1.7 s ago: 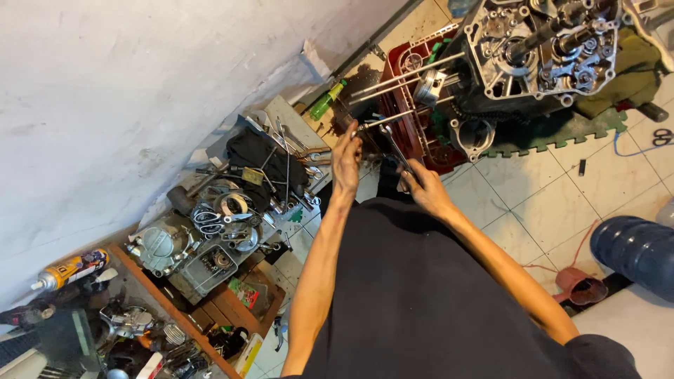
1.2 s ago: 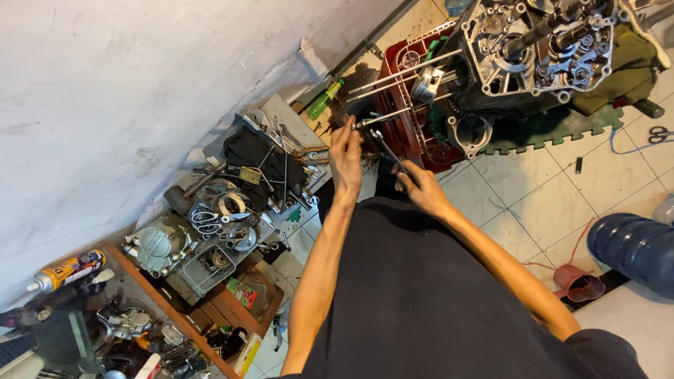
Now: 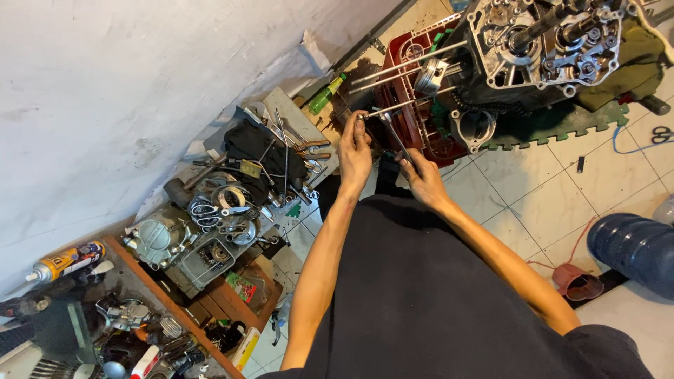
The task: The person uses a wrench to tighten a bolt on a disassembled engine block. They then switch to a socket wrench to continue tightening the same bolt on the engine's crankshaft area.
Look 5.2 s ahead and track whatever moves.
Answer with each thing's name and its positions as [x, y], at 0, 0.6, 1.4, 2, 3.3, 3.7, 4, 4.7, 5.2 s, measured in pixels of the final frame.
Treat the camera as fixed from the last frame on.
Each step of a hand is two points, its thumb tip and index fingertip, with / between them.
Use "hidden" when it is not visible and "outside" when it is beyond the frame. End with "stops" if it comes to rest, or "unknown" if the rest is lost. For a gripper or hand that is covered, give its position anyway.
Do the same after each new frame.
large silver open-end wrench: [399, 142] [388, 159] [348, 153] [322, 75] [371, 144] [374, 146] [370, 144] [370, 142] [376, 141]
slim silver combination wrench: hidden [368, 168] [366, 145] hidden hidden hidden [353, 134] [350, 130] [358, 128]
left hand: [361, 121]/[367, 113] [360, 116]/[371, 124] [365, 133]/[374, 115] [361, 123]/[362, 108] [356, 115]/[366, 121] [367, 125]/[363, 113] [372, 128]/[364, 117] [361, 116]/[365, 127] [371, 117]/[370, 115]
right hand: [401, 159]/[397, 158] [384, 174]/[388, 164] [366, 172]/[381, 173] [346, 86]/[361, 83] [376, 127]/[383, 125] [372, 129]/[381, 128] [374, 133]/[384, 128] [375, 130]/[379, 127] [382, 129]/[386, 124]

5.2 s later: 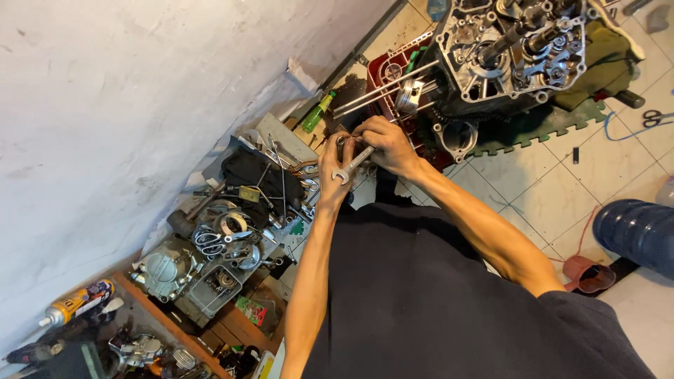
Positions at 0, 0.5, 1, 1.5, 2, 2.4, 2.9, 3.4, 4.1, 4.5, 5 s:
large silver open-end wrench: [360, 159] [354, 164] [354, 168] [383, 186] [383, 189] [383, 192] [366, 172] [359, 148] [395, 158] [382, 154] [383, 171]
slim silver combination wrench: [341, 149] [331, 147] [334, 148] [338, 146] [334, 140] [332, 145] [327, 148] [326, 152] [336, 157] [353, 172] [347, 162]
right hand: [365, 146]/[368, 142] [368, 153]/[368, 145] [372, 159]/[365, 146] [384, 159]/[387, 157] [384, 164]/[389, 164] [382, 166]/[387, 167] [362, 146]/[375, 147] [366, 141]/[355, 131] [400, 171]/[397, 168] [390, 164]/[386, 161] [389, 177]/[387, 173]

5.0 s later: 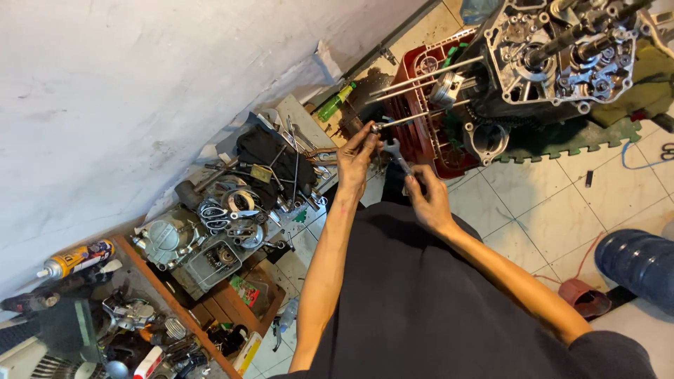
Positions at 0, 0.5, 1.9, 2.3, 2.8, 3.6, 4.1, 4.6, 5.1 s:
large silver open-end wrench: [404, 166] [394, 151] [390, 155] [392, 162] [393, 158] [389, 161] [392, 165] [395, 158] [399, 149]
slim silver combination wrench: [369, 153] [371, 154] hidden [383, 157] [381, 157] [377, 157] hidden hidden hidden
left hand: [374, 138]/[373, 124] [377, 138]/[372, 122] [379, 136]/[373, 119] [378, 136]/[371, 117] [364, 138]/[370, 127] [383, 151]/[375, 128] [390, 145]/[377, 125] [391, 149]/[368, 129] [386, 151]/[371, 129]
right hand: [410, 173]/[408, 170] [397, 174]/[398, 151] [385, 167]/[376, 142] [385, 175]/[383, 153] [394, 180]/[392, 153] [385, 179]/[385, 163] [390, 178]/[386, 180] [391, 145]/[380, 157] [388, 134]/[385, 153]

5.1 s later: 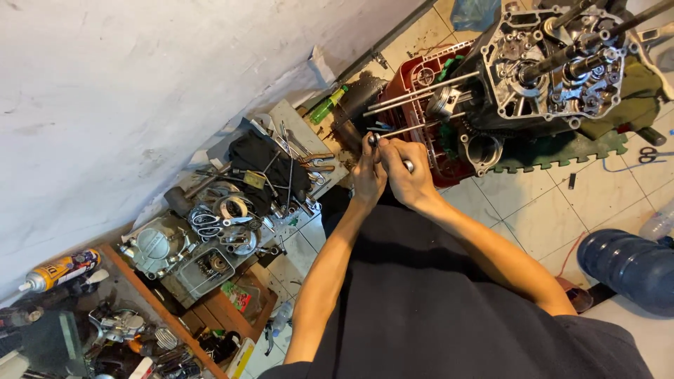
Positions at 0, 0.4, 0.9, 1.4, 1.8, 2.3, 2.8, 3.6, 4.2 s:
large silver open-end wrench: [395, 156] [393, 142] [384, 113] [386, 109] [377, 103] [382, 95] [394, 99] [410, 181] [390, 169]
left hand: [380, 155]/[365, 134] [380, 156]/[363, 134] [374, 147]/[359, 129] [374, 151]/[360, 131] [375, 151]/[362, 133] [376, 149]/[365, 129] [378, 150]/[371, 135] [363, 139]/[372, 131] [366, 138]/[366, 126]
right hand: [384, 141]/[381, 159] [368, 127]/[370, 148] [363, 114]/[373, 124] [368, 107]/[367, 112] [357, 91]/[362, 110] [365, 70]/[367, 93] [390, 55]/[393, 92] [427, 184]/[424, 179] [391, 176]/[383, 171]

